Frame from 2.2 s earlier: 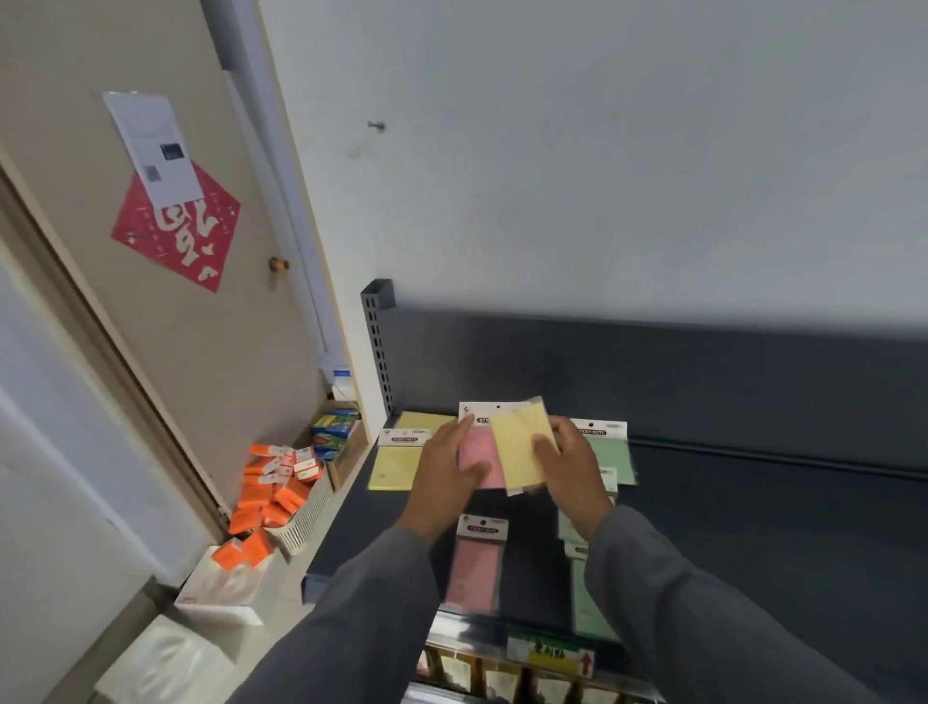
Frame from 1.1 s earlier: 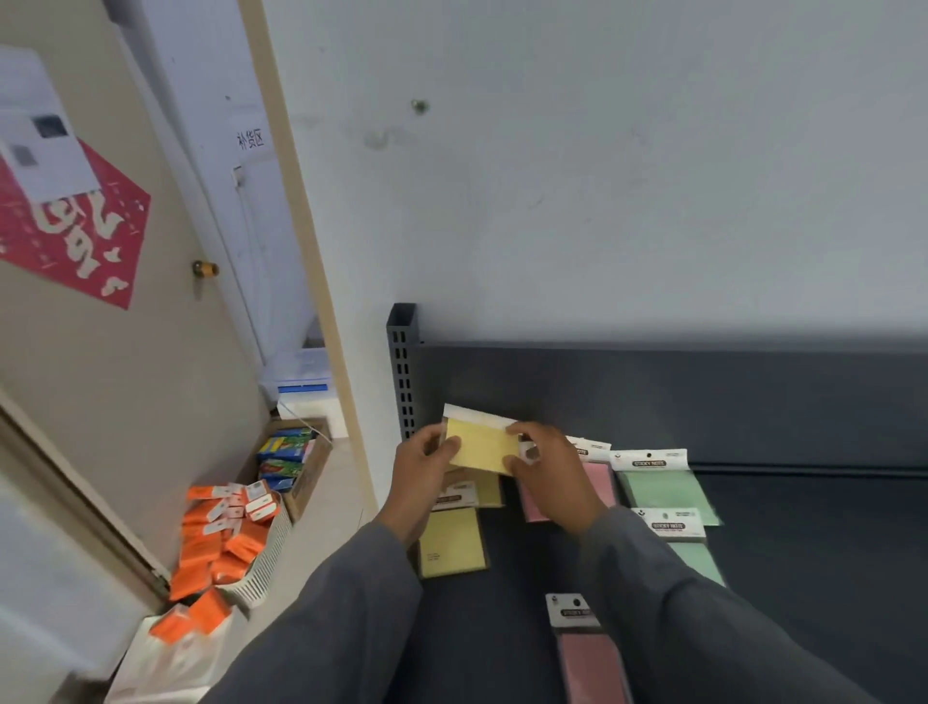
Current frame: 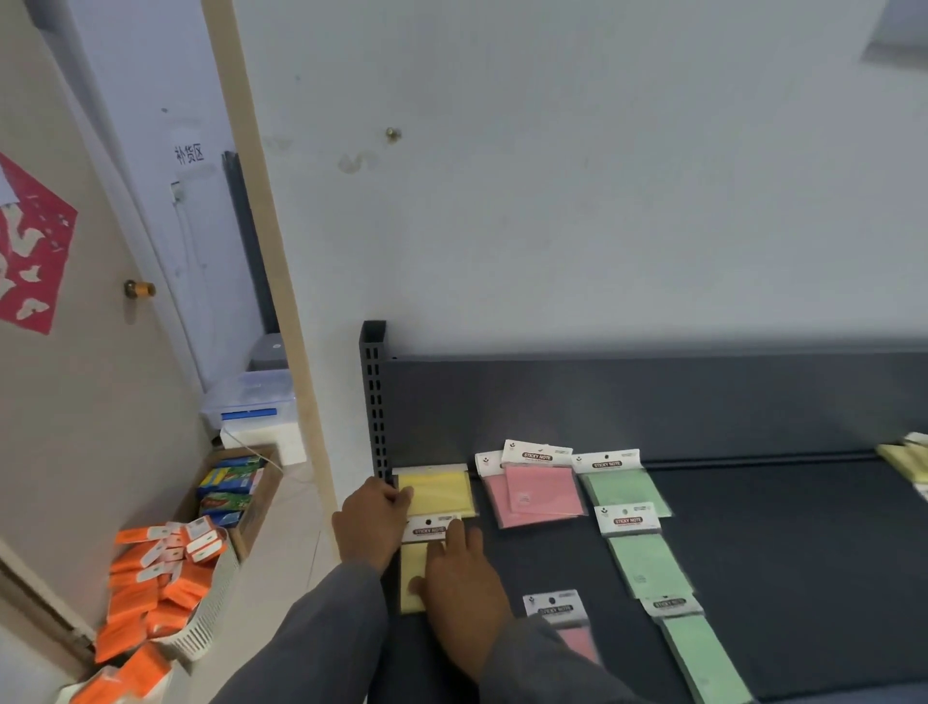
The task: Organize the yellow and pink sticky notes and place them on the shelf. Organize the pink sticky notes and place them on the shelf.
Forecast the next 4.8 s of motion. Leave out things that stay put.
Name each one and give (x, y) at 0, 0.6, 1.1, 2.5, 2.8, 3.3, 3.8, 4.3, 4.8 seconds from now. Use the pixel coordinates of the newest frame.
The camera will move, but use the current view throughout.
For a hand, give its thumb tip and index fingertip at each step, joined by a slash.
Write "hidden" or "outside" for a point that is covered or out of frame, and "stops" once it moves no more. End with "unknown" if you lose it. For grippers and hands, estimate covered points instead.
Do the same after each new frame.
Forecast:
narrow pink sticky note pack: hidden hidden outside outside outside outside (923, 524) (634, 550) (488, 563)
pink sticky note pack: hidden hidden outside outside outside outside outside (666, 555) (536, 572)
left hand: (406, 483)/(397, 499) (561, 454)/(550, 431) outside outside outside outside (858, 507)/(852, 485) (607, 538)/(599, 503) (470, 538)/(458, 503)
right hand: (417, 576)/(438, 541) (605, 482)/(607, 451) outside outside outside outside (900, 499)/(915, 504) (660, 530)/(647, 508) (545, 554)/(529, 528)

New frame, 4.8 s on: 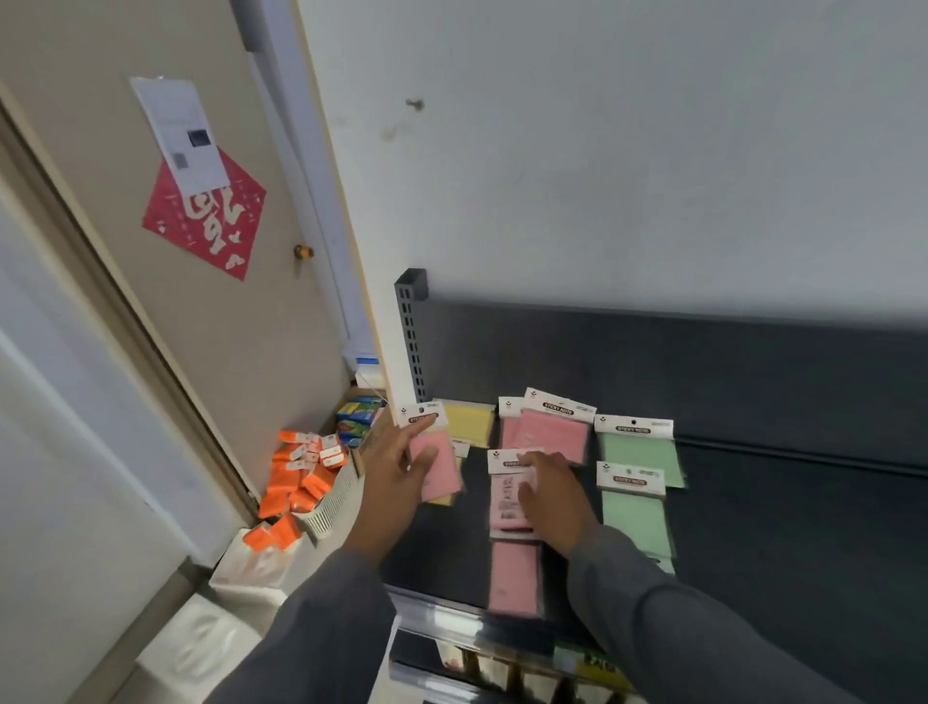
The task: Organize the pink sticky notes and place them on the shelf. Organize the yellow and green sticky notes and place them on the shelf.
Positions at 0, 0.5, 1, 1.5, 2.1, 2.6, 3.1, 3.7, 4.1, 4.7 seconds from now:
narrow pink sticky note pack: (432, 454) (434, 520) (415, 522) (480, 549) (512, 564) (507, 557) stops
left hand: (438, 442)/(437, 415) (443, 512)/(451, 479) (424, 509)/(427, 478) (489, 533)/(493, 498) (516, 561)/(509, 535) (668, 541)/(667, 508) outside outside outside outside
right hand: (526, 485)/(521, 462) (558, 459)/(539, 414) (516, 503)/(536, 481) (530, 506)/(557, 508) (515, 579)/(519, 577) (704, 567)/(722, 530) outside outside outside outside

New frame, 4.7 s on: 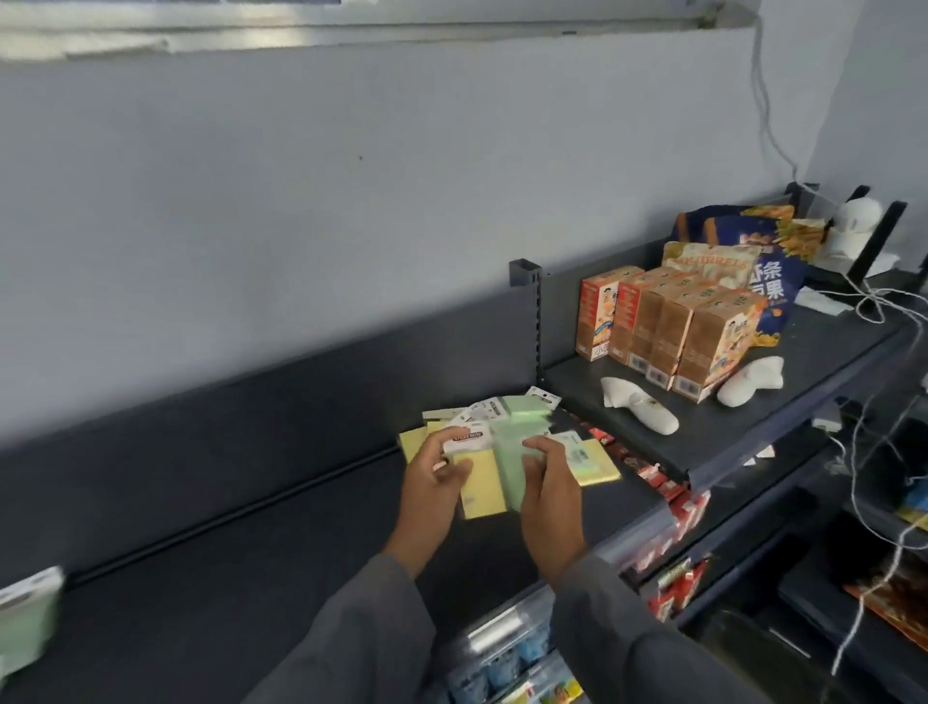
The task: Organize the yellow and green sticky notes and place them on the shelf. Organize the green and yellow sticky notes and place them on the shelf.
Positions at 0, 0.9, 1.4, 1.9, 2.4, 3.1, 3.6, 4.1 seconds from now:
narrow yellow sticky note pack: (477, 476) outside outside outside outside outside stops
green sticky note pack: (519, 459) outside outside outside outside outside outside outside
left hand: (466, 465)/(473, 435) outside outside outside outside outside outside (364, 501)/(362, 475)
right hand: (531, 456)/(525, 445) outside outside outside outside outside (22, 664)/(64, 597) (413, 524)/(433, 481)

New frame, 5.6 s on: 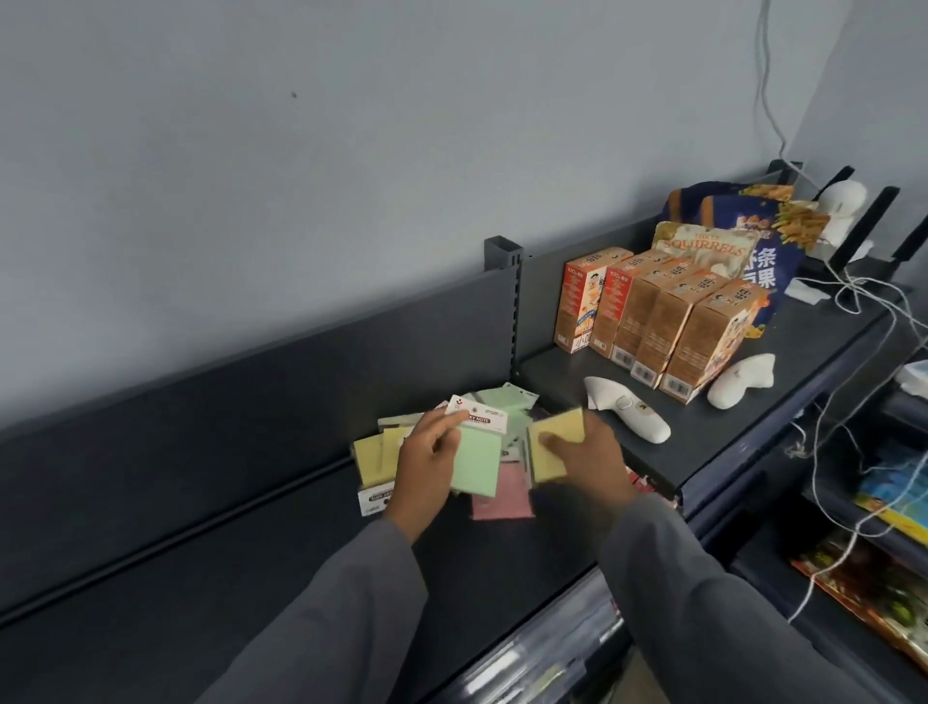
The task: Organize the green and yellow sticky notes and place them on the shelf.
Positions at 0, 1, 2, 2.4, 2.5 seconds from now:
green sticky note pack: (474, 450) outside hidden hidden hidden
yellow sticky note pack: (555, 446) outside outside outside outside
left hand: (454, 430)/(470, 414) outside unknown
right hand: (546, 435)/(561, 423) outside outside outside outside

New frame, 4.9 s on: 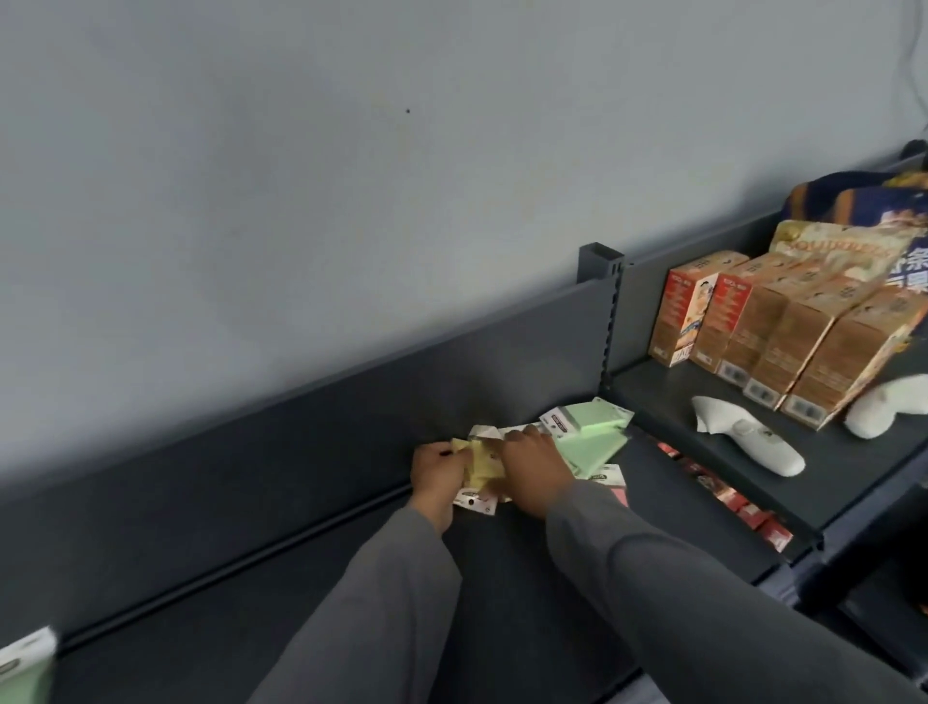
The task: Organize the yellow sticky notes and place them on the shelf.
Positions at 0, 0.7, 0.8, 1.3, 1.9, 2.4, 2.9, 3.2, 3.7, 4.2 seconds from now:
narrow yellow sticky note pack: (467, 476) (362, 508) (311, 515) outside hidden hidden outside outside outside outside
wide yellow sticky note pack: (489, 462) (426, 475) (397, 497) outside outside outside outside outside outside outside
left hand: (467, 462)/(473, 462) (366, 499)/(359, 502) (312, 509)/(314, 510) outside outside unknown
right hand: (485, 488)/(484, 440) (440, 452)/(449, 436) (412, 480)/(417, 452) outside/(81, 666) outside outside outside outside outside outside

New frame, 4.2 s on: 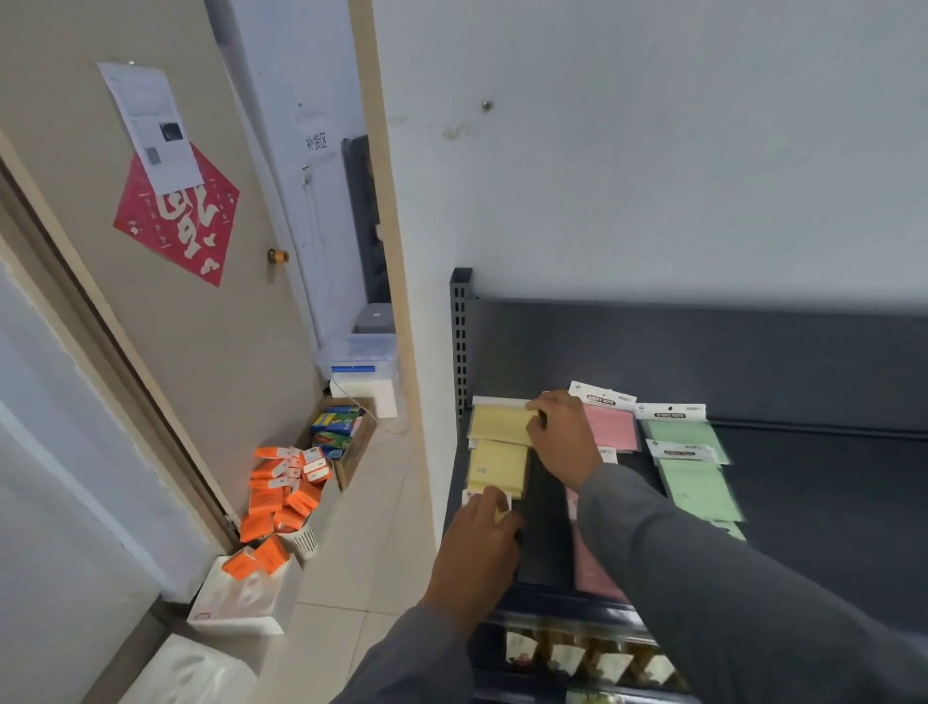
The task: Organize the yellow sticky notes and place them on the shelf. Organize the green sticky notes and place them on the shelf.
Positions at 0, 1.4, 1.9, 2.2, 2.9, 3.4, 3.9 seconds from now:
narrow yellow sticky note pack: (487, 502) hidden hidden hidden hidden hidden (454, 535)
wide yellow sticky note pack: (502, 421) (532, 421) stops
wide green sticky note pack: outside outside outside outside outside outside (738, 391)
wide green sticky note pack: outside outside outside outside outside outside (785, 405)
left hand: (519, 545)/(521, 532) outside outside outside outside outside (754, 405)/(750, 370)
right hand: (539, 420)/(529, 414) outside outside outside outside outside (791, 402)/(778, 385)

